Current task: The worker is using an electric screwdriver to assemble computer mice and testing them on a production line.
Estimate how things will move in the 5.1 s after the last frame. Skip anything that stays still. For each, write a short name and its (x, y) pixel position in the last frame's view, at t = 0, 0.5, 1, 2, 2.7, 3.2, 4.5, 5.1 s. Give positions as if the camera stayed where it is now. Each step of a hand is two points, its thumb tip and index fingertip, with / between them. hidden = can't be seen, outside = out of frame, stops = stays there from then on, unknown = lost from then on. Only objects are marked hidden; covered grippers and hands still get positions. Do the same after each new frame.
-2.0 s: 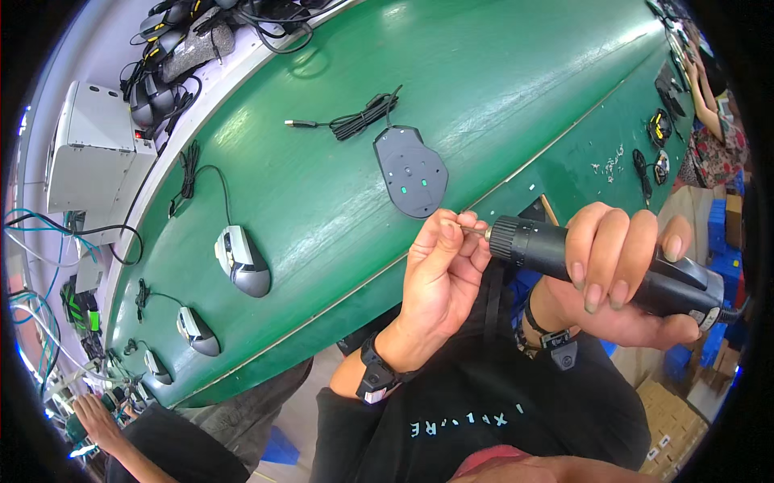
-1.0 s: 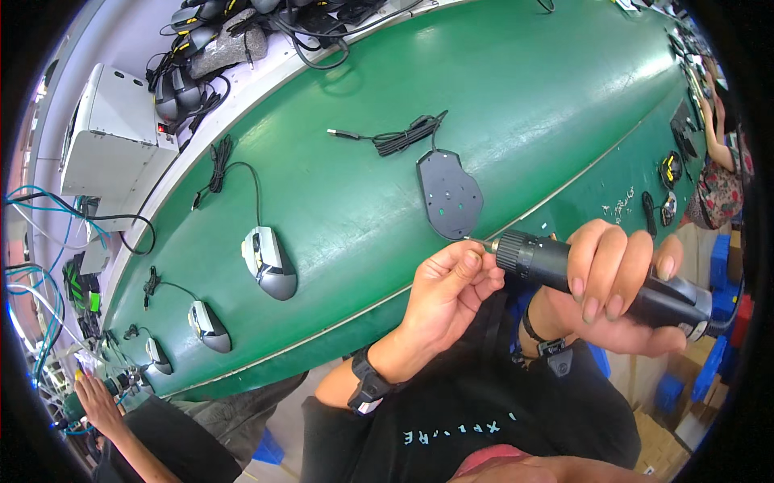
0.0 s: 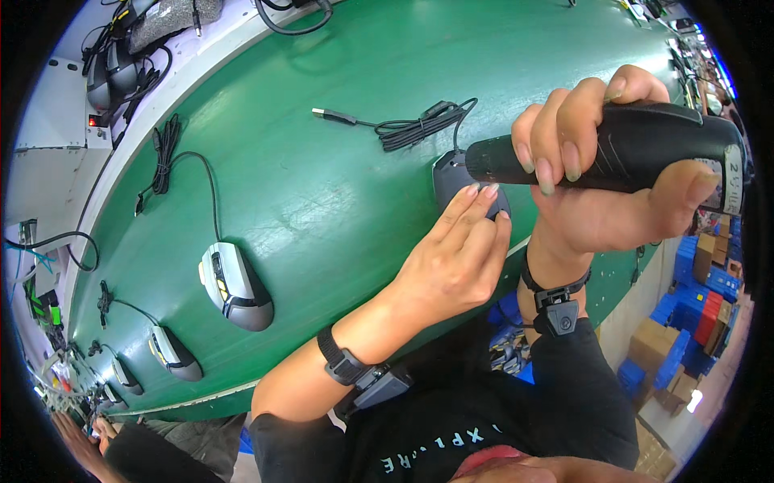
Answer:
black electric screwdriver: (611, 151) (578, 106) (616, 127) (657, 292) (653, 310) (639, 315) (659, 223) (699, 340)
grey wired gaming mouse: (468, 190) (468, 190) (468, 190) (468, 190) (468, 190) (468, 190) (494, 193) (500, 191)
left hand: (488, 240)/(501, 218) (495, 238)/(505, 216) (495, 225)/(513, 205) (471, 220)/(482, 194) (469, 245)/(474, 213) (506, 297)/(499, 203) (498, 246)/(521, 191) (468, 227)/(520, 197)
right hand: (723, 205)/(618, 60) (686, 140)/(564, 55) (733, 192)/(622, 46) (695, 394)/(720, 294) (692, 397)/(714, 303) (690, 386)/(707, 303) (701, 240)/(648, 172) unknown

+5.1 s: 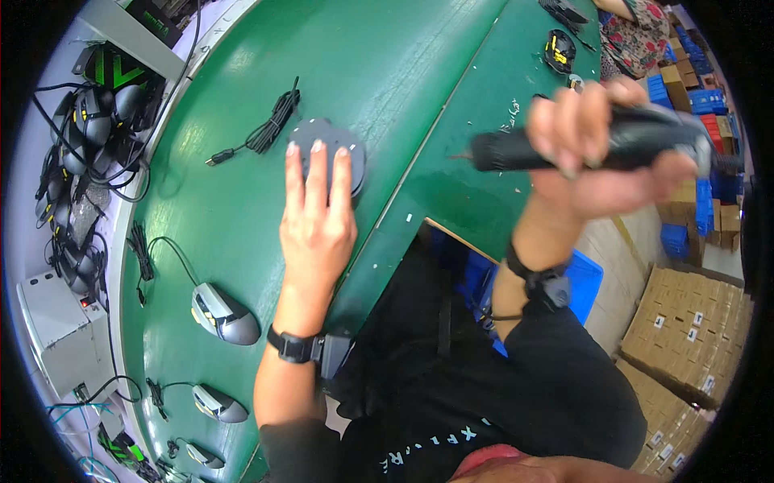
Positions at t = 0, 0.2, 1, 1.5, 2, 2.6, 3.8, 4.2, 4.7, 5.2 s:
black electric screwdriver: (593, 142) (639, 197) (616, 157) (497, 340) (296, 288) (291, 272) (683, 319) (684, 314) (692, 343) (696, 389)
grey wired gaming mouse: (328, 157) (298, 213) (303, 230) (303, 230) (303, 230) (317, 226) (313, 254) stops
left hand: (331, 195)/(342, 151) (304, 253)/(312, 209) (459, 234)/(422, 187) (376, 292)/(377, 285) (316, 266)/(250, 241) (332, 239)/(300, 216) (492, 215)/(491, 195) (492, 212)/(489, 203) (495, 216)/(495, 209) (484, 268)/(496, 250)
right hand: (689, 199)/(632, 97) (706, 252)/(673, 157) (714, 205)/(665, 101) (652, 429)/(582, 334) (517, 406)/(224, 244) (482, 382)/(229, 230) unknown

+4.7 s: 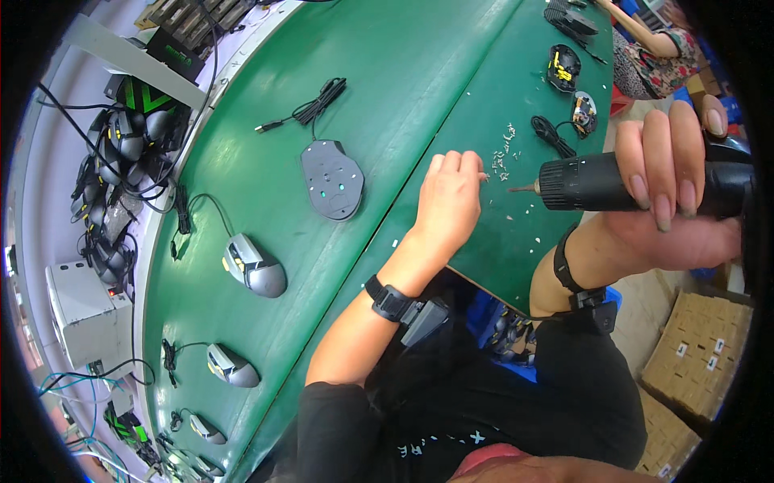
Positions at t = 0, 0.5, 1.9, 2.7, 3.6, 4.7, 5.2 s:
black electric screwdriver: (647, 181) (653, 181) (601, 169) (498, 279) (426, 310) (638, 408) (636, 455)
grey wired gaming mouse: (331, 180) (331, 180) (331, 180) (357, 197) (344, 236) (336, 178) (294, 200)
left hand: (477, 176)/(475, 169) (458, 193)/(459, 169) (363, 188)/(336, 162) (356, 182)/(360, 165) (364, 200)/(367, 185) (392, 158)/(368, 120) (368, 149)/(314, 124)

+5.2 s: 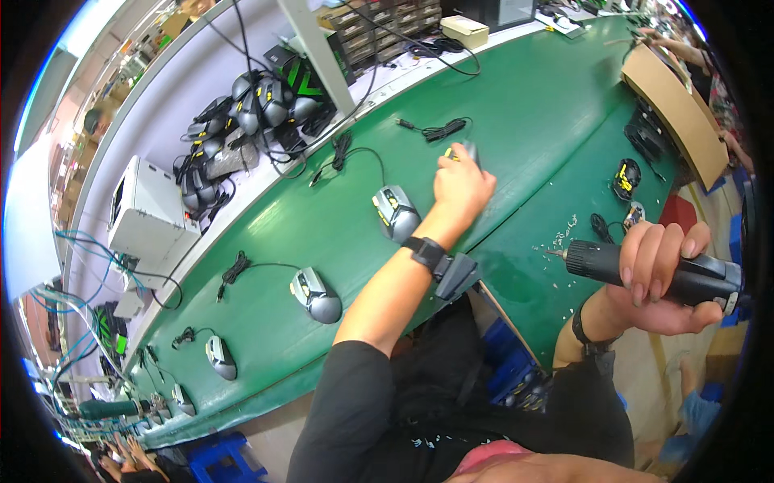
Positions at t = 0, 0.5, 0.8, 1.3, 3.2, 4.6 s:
black electric screwdriver: (653, 272) (651, 271) (655, 273) (652, 267) (673, 309) (624, 258)
grey wired gaming mouse: (463, 163) (476, 165) (517, 142) stops
grey wired gaming mouse: (397, 214) (397, 214) (397, 214) (393, 218) (575, 185) (575, 185)
grey wired gaming mouse: (316, 295) (316, 295) (316, 295) (316, 295) (351, 265) (369, 256)
left hand: (483, 174)/(453, 147) (493, 177)/(461, 148) (476, 187)/(435, 150) (399, 227)/(381, 190) (386, 274)/(350, 249) (529, 255)/(539, 249)
right hand: (712, 329)/(692, 242) (709, 331)/(695, 249) (710, 334)/(702, 254) (712, 324)/(705, 244) (720, 352)/(722, 287) (698, 249)/(670, 235)

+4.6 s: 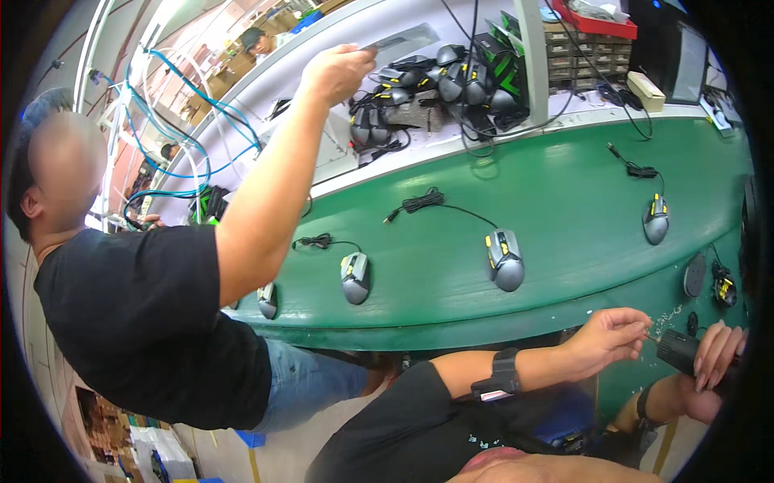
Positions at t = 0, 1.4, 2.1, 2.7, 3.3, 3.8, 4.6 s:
black electric screwdriver: (701, 360) (709, 360) (692, 370) (681, 355) (659, 280) (587, 244) (563, 237)
grey wired gaming mouse: (504, 260) (504, 260) (504, 260) (530, 253) (503, 259) (520, 306) (521, 311)
left hand: (638, 324)/(646, 323) (615, 325)/(627, 320) (602, 346)/(612, 339) (578, 282)/(560, 234) (505, 250)/(495, 222) (530, 286)/(535, 267) (526, 288)/(527, 269)

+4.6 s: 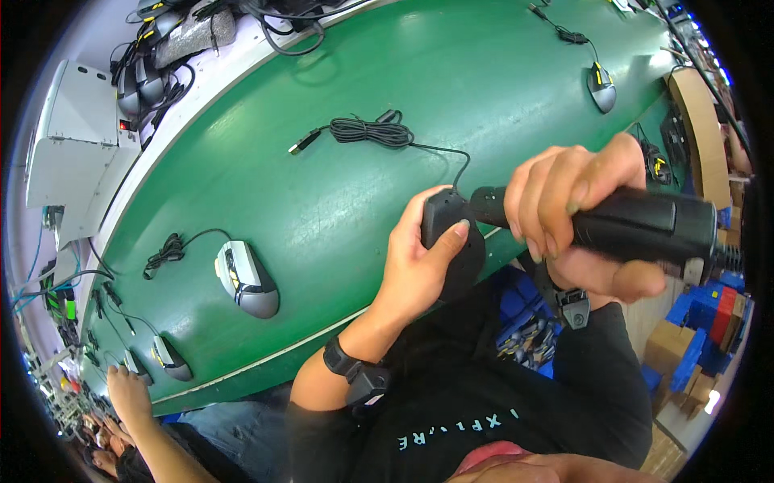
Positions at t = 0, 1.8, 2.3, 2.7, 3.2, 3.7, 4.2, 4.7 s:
black electric screwdriver: (595, 217) (659, 227) (673, 246) (680, 267) (689, 296) (698, 252) (674, 240) (668, 237)
grey wired gaming mouse: (453, 242) (460, 175) (460, 175) (460, 175) (460, 175) (485, 187) (525, 214) (522, 220)
left hand: (459, 223)/(445, 190) (590, 204)/(589, 192) (587, 247)/(596, 242) (589, 265)/(600, 259) (561, 273)/(577, 212) (499, 176)/(465, 136) (533, 206)/(518, 163) (529, 213)/(515, 167)
right hand: (656, 315)/(594, 190) (694, 222)/(680, 211) (717, 237)/(698, 218) (717, 279)/(708, 243) (719, 339)/(710, 278) (733, 307)/(727, 225) (711, 328)/(709, 224) (708, 324)/(698, 223)

